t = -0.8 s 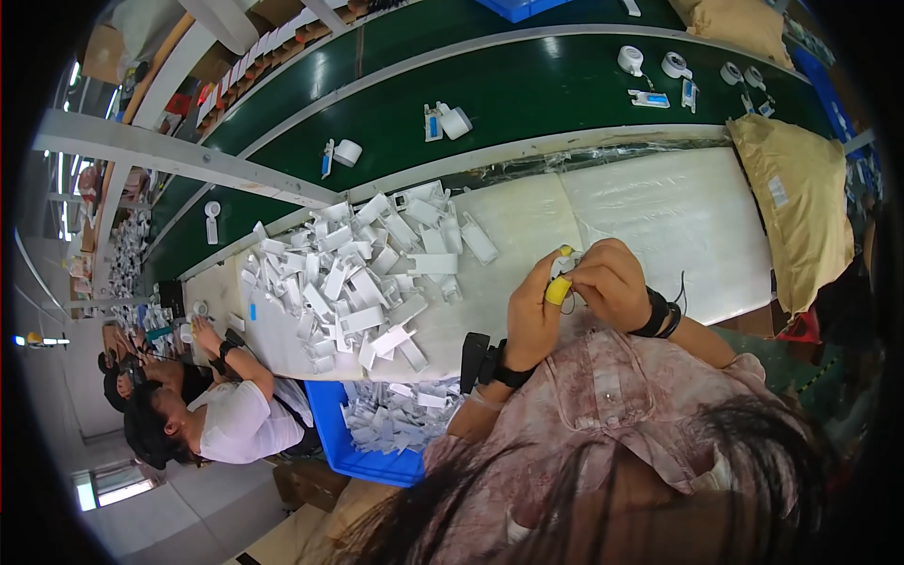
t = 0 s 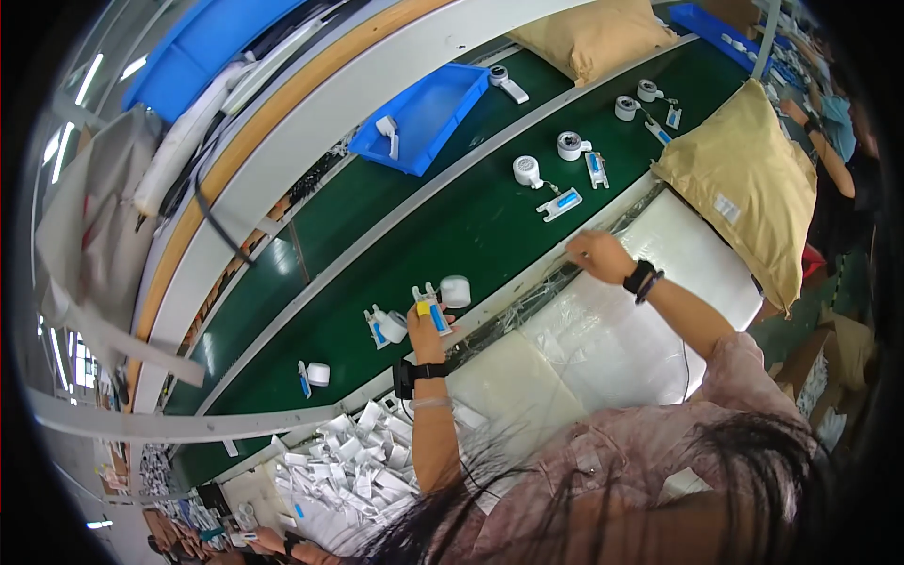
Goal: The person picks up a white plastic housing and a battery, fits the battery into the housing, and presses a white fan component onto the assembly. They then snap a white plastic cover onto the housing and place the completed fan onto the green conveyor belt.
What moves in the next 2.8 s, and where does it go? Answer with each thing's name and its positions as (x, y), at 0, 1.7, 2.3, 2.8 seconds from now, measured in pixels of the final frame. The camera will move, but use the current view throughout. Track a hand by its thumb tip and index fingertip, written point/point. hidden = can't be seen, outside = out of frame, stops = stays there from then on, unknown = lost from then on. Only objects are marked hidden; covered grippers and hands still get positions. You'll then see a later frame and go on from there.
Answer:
white fan assembly with blue battery: (438, 307) (385, 462) stops
white fan assembly with blue battery: (551, 195) (539, 410) (527, 408) (542, 411)
left hand: (422, 304)/(427, 300) (536, 447)/(536, 418) (522, 430)/(525, 413) (548, 450)/(541, 422)
right hand: (576, 256)/(571, 250) (573, 449)/(560, 448) (567, 426)/(569, 421) (569, 443)/(568, 444)

